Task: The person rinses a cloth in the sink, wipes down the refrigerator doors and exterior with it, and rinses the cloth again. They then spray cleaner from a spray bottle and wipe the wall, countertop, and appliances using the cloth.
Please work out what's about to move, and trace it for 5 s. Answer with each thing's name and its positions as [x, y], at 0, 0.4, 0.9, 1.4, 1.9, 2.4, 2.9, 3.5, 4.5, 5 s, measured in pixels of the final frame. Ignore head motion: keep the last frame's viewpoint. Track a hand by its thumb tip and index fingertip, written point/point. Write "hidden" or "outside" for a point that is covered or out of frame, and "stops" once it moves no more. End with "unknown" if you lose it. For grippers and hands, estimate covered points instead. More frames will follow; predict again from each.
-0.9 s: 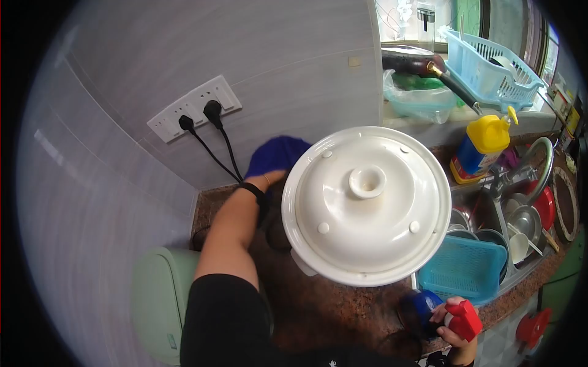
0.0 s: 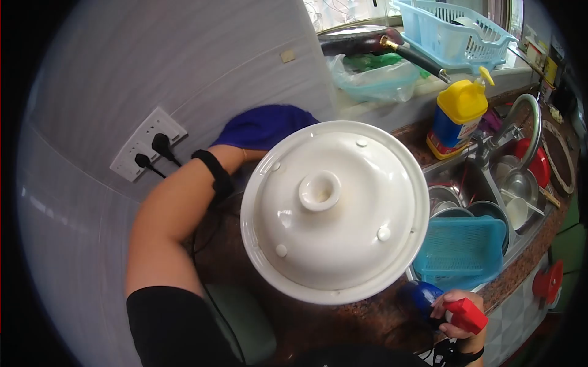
purple-blue cloth: [265, 127] [256, 128] [228, 162] [241, 182] [172, 209] [169, 203] [152, 167] [153, 176] [137, 195] [140, 184]
blue spray bottle with red trigger: [437, 306] [436, 306] [426, 312] [416, 314] [419, 316] [421, 313] [417, 313] [423, 315] [423, 317] [428, 314]
left hand: [287, 141]/[288, 114] [276, 142]/[275, 114] [242, 156]/[226, 147] [248, 185]/[234, 185] [179, 162]/[170, 174] [144, 211]/[151, 194] [162, 148]/[166, 150] [155, 146]/[165, 149] [131, 168]/[149, 169] [129, 153]/[148, 150]
right hand: [438, 328]/[445, 297] [439, 329]/[447, 296] [440, 331]/[444, 294] [428, 334]/[433, 304] [438, 329]/[441, 288] [442, 327]/[444, 286] [441, 325]/[443, 288] [440, 321]/[449, 277] [441, 322]/[451, 275] [446, 319]/[457, 273]

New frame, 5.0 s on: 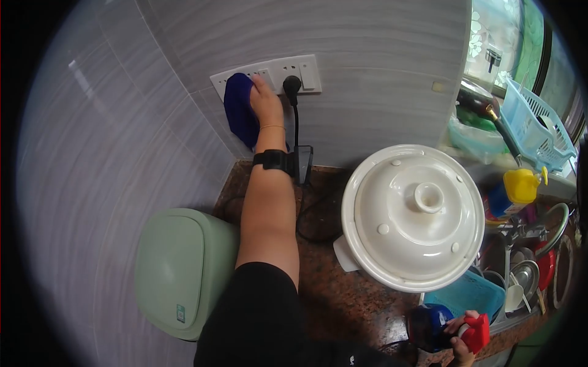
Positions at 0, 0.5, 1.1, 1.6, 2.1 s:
purple-blue cloth: [241, 108] [258, 95] [254, 252] outside [218, 321]
blue spray bottle with red trigger: [443, 328] [443, 326] [430, 328] [416, 342] [416, 342]
left hand: [250, 75]/[263, 84] [280, 69]/[288, 90] [205, 211]/[229, 212] outside [128, 313]/[128, 306]
right hand: [451, 339]/[471, 306] [452, 335]/[470, 303] [425, 325]/[445, 288] outside [208, 325]/[203, 300]

